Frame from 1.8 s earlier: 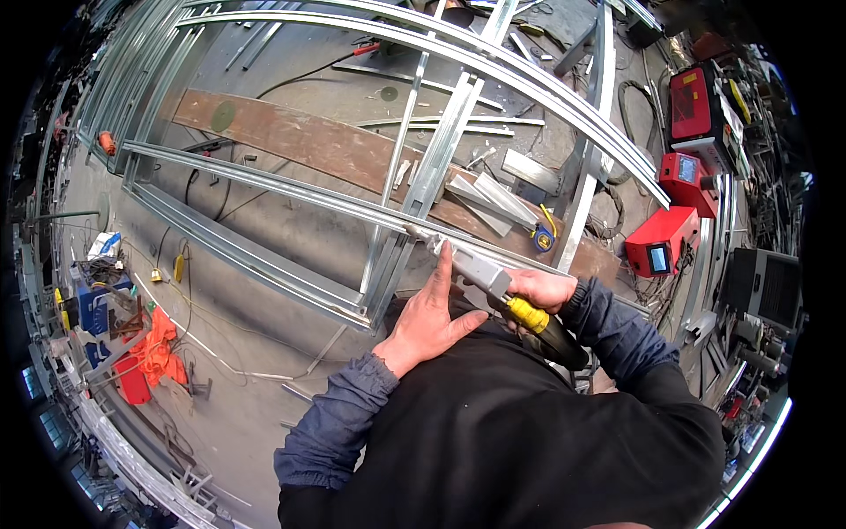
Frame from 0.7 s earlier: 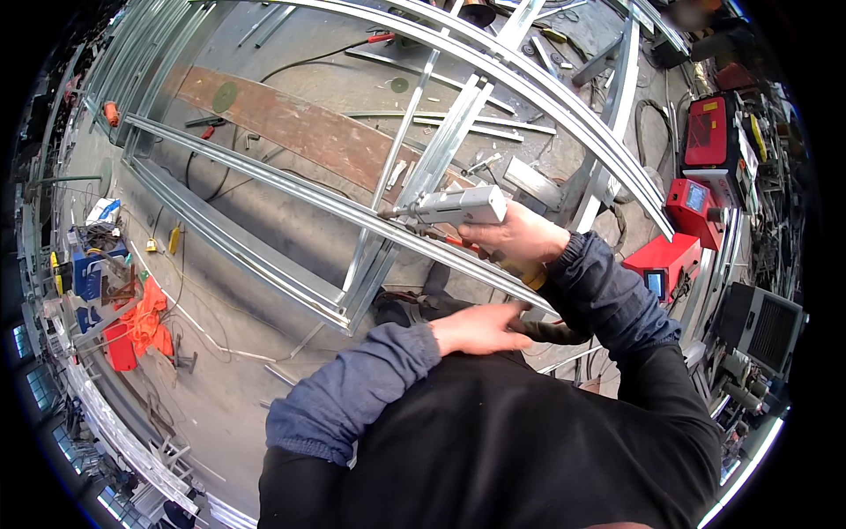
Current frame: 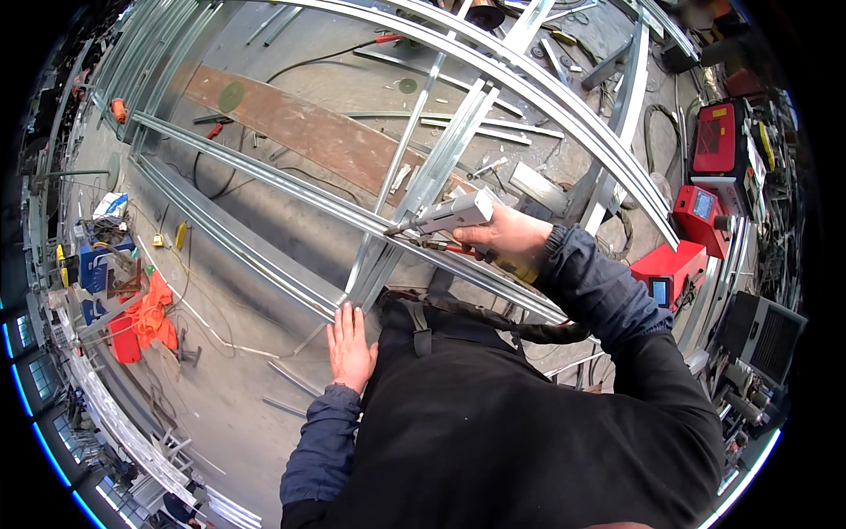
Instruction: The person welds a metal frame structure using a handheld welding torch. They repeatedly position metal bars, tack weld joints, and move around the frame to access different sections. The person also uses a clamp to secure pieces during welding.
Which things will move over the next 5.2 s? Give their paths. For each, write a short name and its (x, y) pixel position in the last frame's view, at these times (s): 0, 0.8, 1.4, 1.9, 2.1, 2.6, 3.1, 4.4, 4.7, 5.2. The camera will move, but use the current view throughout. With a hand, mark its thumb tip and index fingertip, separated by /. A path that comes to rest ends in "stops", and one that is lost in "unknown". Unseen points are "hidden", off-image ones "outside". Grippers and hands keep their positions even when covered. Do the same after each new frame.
handheld welding torch: (460, 216) (460, 214) (464, 217) (467, 219) (470, 221) (479, 239) (363, 327) (170, 218) (201, 216) (199, 205)
right hand: (457, 236)/(451, 225) (458, 235)/(455, 228) (462, 239)/(458, 231) (466, 242)/(465, 239) (470, 244)/(466, 234) (479, 263)/(470, 240) (358, 361)/(357, 320) (179, 245)/(182, 204) (203, 242)/(215, 211) (197, 232)/(217, 213)

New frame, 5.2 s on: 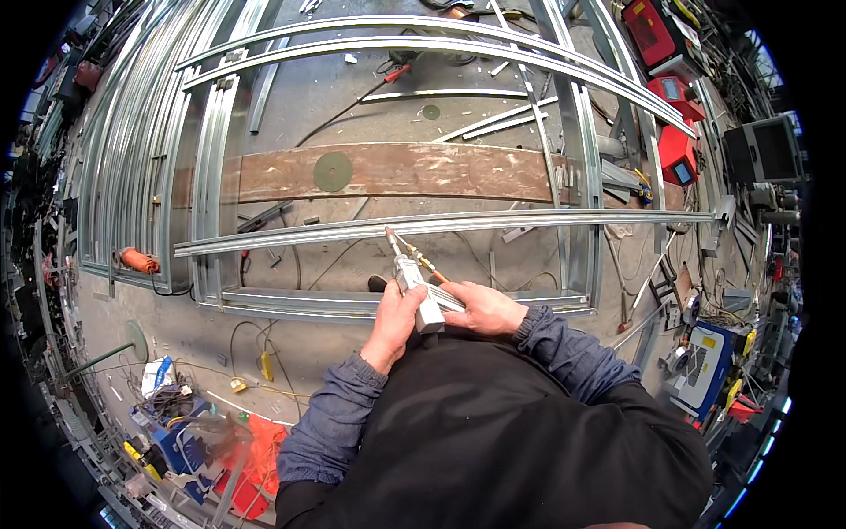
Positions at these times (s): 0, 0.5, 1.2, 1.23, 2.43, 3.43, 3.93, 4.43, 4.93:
handheld welding torch: (418, 291) (412, 290) (414, 288) (415, 288) (423, 290) (424, 63) (438, 179) stops
left hand: (421, 286)/(418, 279) (410, 286)/(413, 276) (411, 283)/(413, 279) (411, 283)/(413, 279) (409, 282)/(413, 271) (303, 247)/(296, 223) (298, 252)/(293, 227) stops
right hand: (443, 318)/(441, 288) (436, 319)/(436, 287) (435, 316)/(438, 287) (435, 316)/(438, 287) (445, 316)/(434, 291) (459, 52)/(447, 114) (455, 171)/(455, 207) stops

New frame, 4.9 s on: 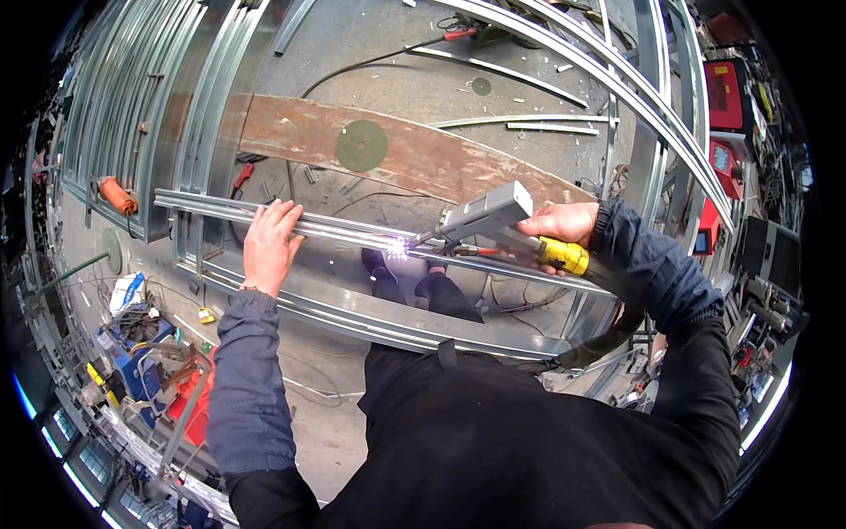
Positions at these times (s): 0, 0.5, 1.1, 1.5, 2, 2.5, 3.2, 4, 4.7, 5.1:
handheld welding torch: (489, 218) (490, 224) (516, 223) (330, 178) (275, 175) (287, 169) (285, 174) (287, 160) (244, 289) (240, 288)
left hand: (297, 239)/(296, 201) (331, 277)/(312, 230) (332, 282)/(313, 249) (337, 261)/(323, 228) (367, 267)/(351, 231) (365, 272)/(349, 237) (359, 275)/(344, 241) (349, 285)/(338, 280) (358, 293)/(355, 282) (360, 292)/(360, 285)
right hand: (513, 220)/(505, 256) (515, 230)/(506, 263) (557, 229)/(523, 260) (360, 178)/(360, 224) (282, 164)/(307, 202) (298, 159)/(314, 201) (301, 172)/(319, 204) (307, 168)/(314, 203) (266, 323)/(283, 284) (258, 318)/(283, 292)

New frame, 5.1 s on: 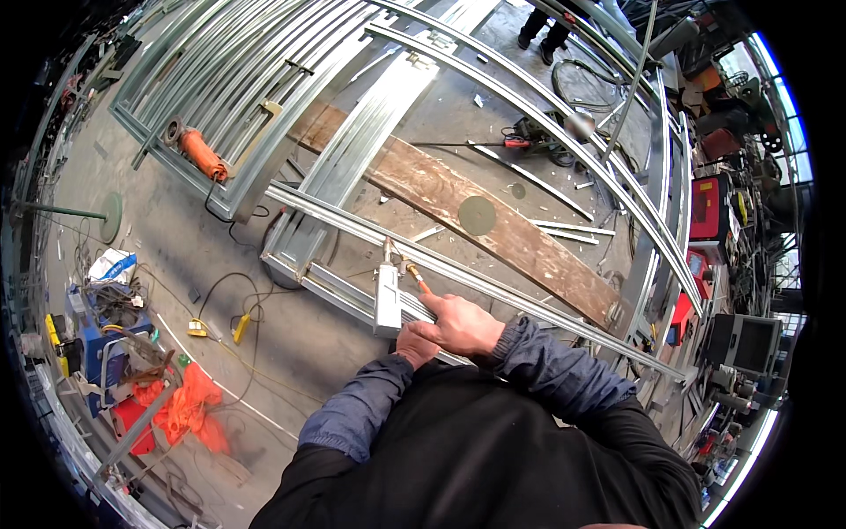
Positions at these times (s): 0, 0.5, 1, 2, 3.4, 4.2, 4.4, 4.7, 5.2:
handheld welding torch: (389, 296) (389, 296) (392, 296) (395, 304) (461, 314) (484, 330) (497, 335) (502, 343) (512, 343)
long galvanized metal bar: (509, 296) (509, 296) (509, 296) (509, 296) (509, 296) (545, 321) (539, 323) (539, 323) (504, 307)
left hand: (439, 333)/(437, 328) (441, 334)/(439, 325) (444, 335)/(441, 325) (452, 339)/(448, 323) (429, 303)/(436, 291) (434, 292)/(461, 255) (432, 289)/(463, 249) (429, 293)/(458, 252) (431, 282)/(455, 238)
right hand: (414, 324)/(430, 309) (413, 325)/(431, 313) (417, 327)/(430, 308) (414, 339)/(423, 316) (502, 338)/(507, 342) (510, 352)/(513, 344) (523, 352)/(522, 348) (536, 354)/(533, 353) (587, 321)/(576, 323)

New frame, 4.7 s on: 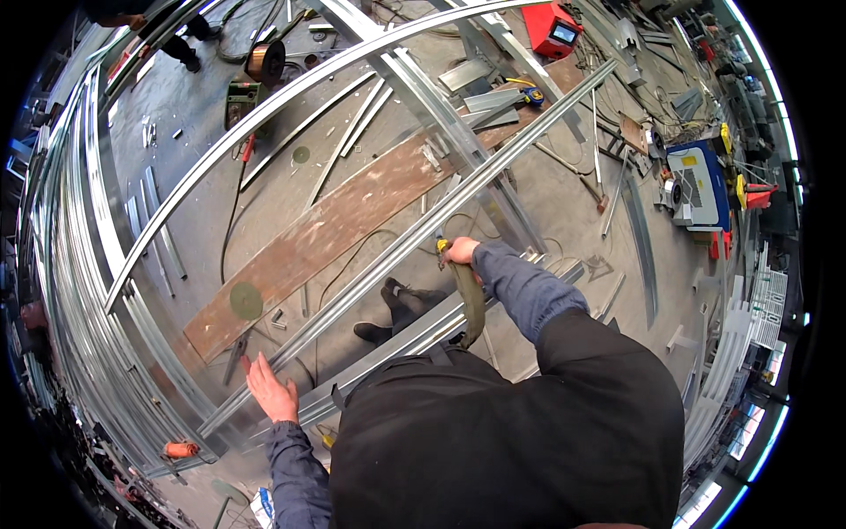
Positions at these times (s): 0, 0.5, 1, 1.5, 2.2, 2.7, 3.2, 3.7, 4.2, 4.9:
long galvanized metal bar: (412, 234) (359, 287) (371, 280) (347, 322) (222, 350) (147, 373) (132, 380) (140, 409) stops
orange angle grinder: (180, 450) (180, 450) (180, 450) (180, 450) (180, 450) (180, 450) (180, 450) (180, 451) (183, 468) (189, 441)
left hand: (290, 385)/(258, 356) (281, 379)/(244, 357) (289, 378)/(274, 361) (272, 426)/(260, 418) (259, 516)/(246, 516) (230, 518)/(218, 518) (170, 480)/(160, 488) (193, 433)/(187, 452) (210, 473)/(195, 458) outside
right hand: (441, 259)/(444, 253) (419, 201)/(420, 209) (438, 205)/(434, 205) (425, 235)/(421, 235) (191, 431)/(194, 423) (137, 421)/(141, 416) (152, 430)/(149, 425) (226, 419)/(227, 417) (210, 453)/(213, 439) (173, 423)/(181, 428)

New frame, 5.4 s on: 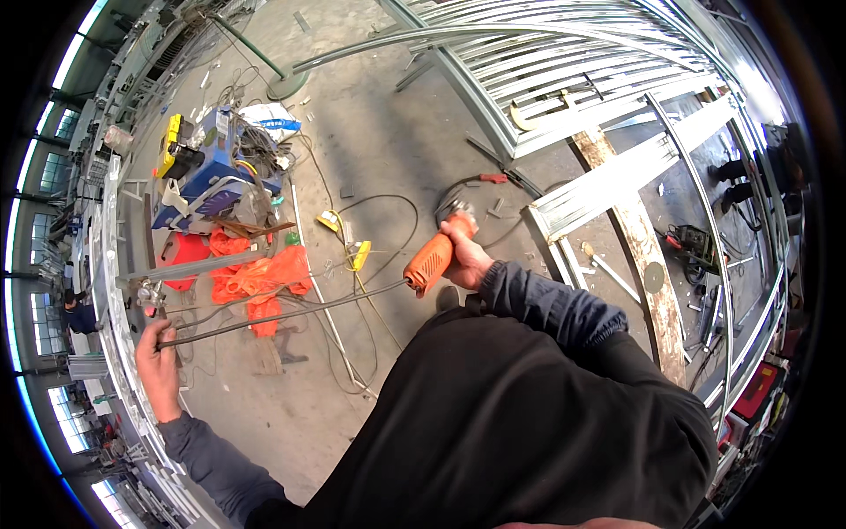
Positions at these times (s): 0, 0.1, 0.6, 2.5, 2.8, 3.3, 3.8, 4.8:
handheld welding torch: (593, 390) (593, 390) (593, 390) (593, 390) (593, 390) (593, 390) (590, 384) (619, 281)
long galvanized metal bar: (711, 218) (711, 218) (711, 218) (673, 383) (639, 390) (619, 386) (586, 325) (586, 325)
orange angle grinder: (438, 253) (409, 256) hidden hidden hidden hidden hidden hidden
left hand: (173, 332)/(167, 323) (172, 333)/(166, 321) (293, 320)/(294, 309) (611, 251)/(607, 242) (608, 259)/(611, 249) (586, 278)/(591, 274) (583, 297)/(588, 288) (627, 299)/(629, 316)
right hand: (443, 226)/(435, 237) (421, 248)/(419, 258) (504, 262)/(501, 262) (662, 322)/(658, 326) (638, 336)/(633, 343) (634, 359)/(636, 365) (598, 394)/(596, 397) (660, 438)/(675, 410)

